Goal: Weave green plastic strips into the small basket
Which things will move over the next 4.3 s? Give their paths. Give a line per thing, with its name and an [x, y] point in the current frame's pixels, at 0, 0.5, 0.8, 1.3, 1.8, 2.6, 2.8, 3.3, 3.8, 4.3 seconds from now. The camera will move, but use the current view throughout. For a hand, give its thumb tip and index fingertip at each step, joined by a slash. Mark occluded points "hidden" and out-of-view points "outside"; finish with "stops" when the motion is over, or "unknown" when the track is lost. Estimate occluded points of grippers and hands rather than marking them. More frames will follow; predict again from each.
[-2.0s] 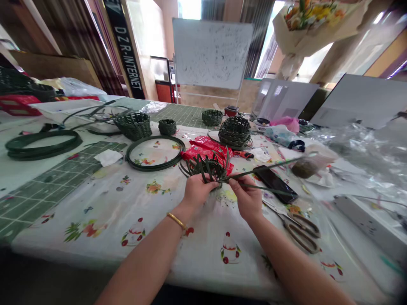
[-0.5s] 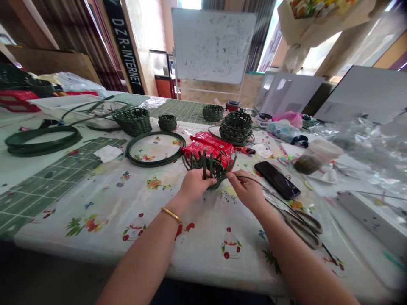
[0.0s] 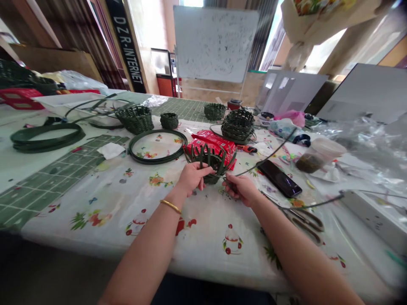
long green plastic weaving strips: [262, 161] [256, 173] [277, 184] [262, 162] [256, 173] [257, 177] [266, 174] [261, 174] [269, 168] [260, 199]
left hand: [213, 168]/[210, 172] [212, 180]/[210, 173] [211, 177]/[210, 175] [211, 174]/[212, 169] [209, 177]/[215, 172] [213, 177]/[216, 170] [219, 180]/[222, 168] [216, 177]/[216, 178] stops
right hand: [225, 172]/[223, 185] [227, 174]/[224, 182] [227, 174]/[226, 183] [224, 173]/[227, 185] [225, 174]/[227, 183] [224, 174]/[223, 184] [223, 175]/[222, 182] [227, 173]/[226, 181] [226, 174]/[226, 185] [225, 180]/[224, 180]

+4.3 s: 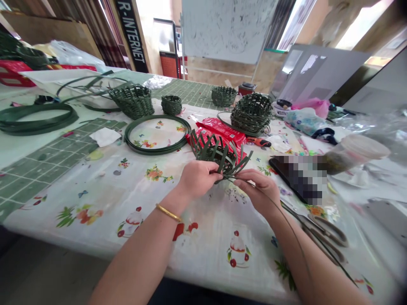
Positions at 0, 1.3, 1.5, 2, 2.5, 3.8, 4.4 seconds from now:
small unfinished green woven basket: [218, 157] [218, 155] [218, 157] [220, 159] [220, 159] [230, 165] [229, 164]
long green plastic weaving strips: [280, 210] [265, 172] [249, 181] [265, 192] [272, 195] [297, 212] [297, 206]
left hand: [221, 175]/[220, 177] [221, 175]/[219, 178] [221, 175]/[220, 177] [222, 174]/[223, 173] [218, 171]/[204, 144] [219, 156]/[215, 153] [202, 147]/[208, 145]
right hand: [235, 181]/[234, 180] [243, 173]/[252, 190] [249, 173]/[260, 190] [230, 180]/[228, 185] [232, 173]/[235, 186] [248, 176]/[265, 193] [248, 176]/[257, 192]

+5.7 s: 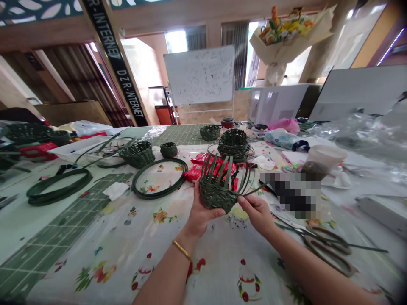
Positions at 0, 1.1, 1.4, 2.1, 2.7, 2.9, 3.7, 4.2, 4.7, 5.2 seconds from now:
small unfinished green woven basket: [219, 188] [218, 186] [225, 189] [221, 188] [225, 188] [223, 191] [222, 191] [218, 192] [217, 196] [216, 196]
long green plastic weaving strips: [286, 223] [283, 223] [285, 224] [287, 225] [299, 230] [300, 229] [297, 224] [294, 226] [298, 226] [302, 231]
left hand: [226, 212]/[201, 176] [220, 206]/[199, 177] [233, 214]/[198, 179] [203, 188]/[209, 184] [203, 190]/[198, 184] [213, 202]/[217, 193] [216, 200]/[219, 189] [213, 204]/[212, 185] [212, 200]/[211, 195] [219, 217]/[219, 210]
right hand: [238, 197]/[250, 211] [234, 197]/[238, 208] [234, 195]/[230, 203] [237, 199]/[248, 207] [239, 196]/[248, 203] [237, 198]/[245, 204] [234, 201]/[243, 205] [227, 210]/[235, 213] [229, 210]/[231, 210] [229, 208]/[232, 210]

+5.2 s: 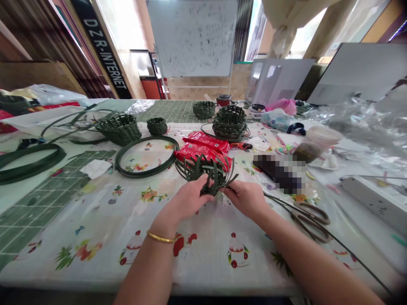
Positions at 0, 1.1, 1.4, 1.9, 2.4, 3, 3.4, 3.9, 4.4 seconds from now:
small unfinished green woven basket: [209, 175] [209, 170] [210, 169] [213, 170] [207, 169] stops
long green plastic weaving strips: [293, 208] [290, 213] [289, 214] [291, 217] [288, 201] [284, 180] [294, 186] [288, 223] [265, 172]
left hand: [212, 196]/[211, 189] [214, 186]/[214, 184] [218, 189]/[215, 183] [218, 187]/[213, 185] [217, 185]/[205, 183] [216, 183]/[206, 177] [217, 184]/[208, 178] stops

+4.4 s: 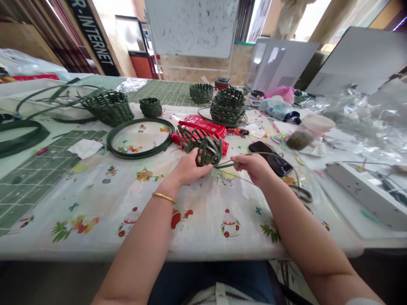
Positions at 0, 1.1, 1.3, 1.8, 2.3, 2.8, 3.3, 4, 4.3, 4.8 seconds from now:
long green plastic weaving strips: [261, 154] [261, 185] [260, 188] [256, 184] [255, 181] [256, 183] [254, 178] [242, 156] [243, 133] [256, 139]
left hand: [212, 165]/[206, 158] [206, 170]/[205, 156] [206, 168]/[205, 156] [205, 163]/[205, 154] [193, 157]/[198, 154] [205, 172]/[208, 168] [208, 168]/[210, 167] [208, 164]/[209, 162] [209, 165]/[210, 168] [213, 168]/[212, 168]
right hand: [230, 158]/[231, 167] [211, 173]/[215, 177] [213, 168]/[220, 179] [209, 168]/[216, 180] [211, 167]/[224, 177] [207, 169]/[215, 180] [213, 171]/[214, 177] [222, 159]/[217, 163] [219, 167]/[211, 168] [223, 155]/[223, 155]

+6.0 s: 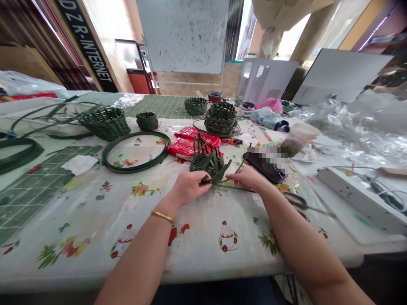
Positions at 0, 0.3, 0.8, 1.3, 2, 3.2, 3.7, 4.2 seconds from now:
long green plastic weaving strips: [254, 188] [265, 191] [249, 218] [238, 195] [234, 194] [235, 191] [250, 153] [244, 160]
left hand: [209, 184]/[208, 182] [210, 184]/[210, 183] [208, 183]/[208, 182] [207, 171]/[205, 170] [213, 180]/[208, 180] [209, 179]/[204, 182] [209, 179]/[210, 178] [208, 182]/[203, 187]
right hand: [226, 174]/[238, 178] [229, 169]/[233, 174] [217, 185]/[215, 191] [214, 179]/[215, 190] [208, 184]/[211, 192] [215, 178]/[220, 188] [220, 171]/[218, 176] [223, 168]/[221, 171]

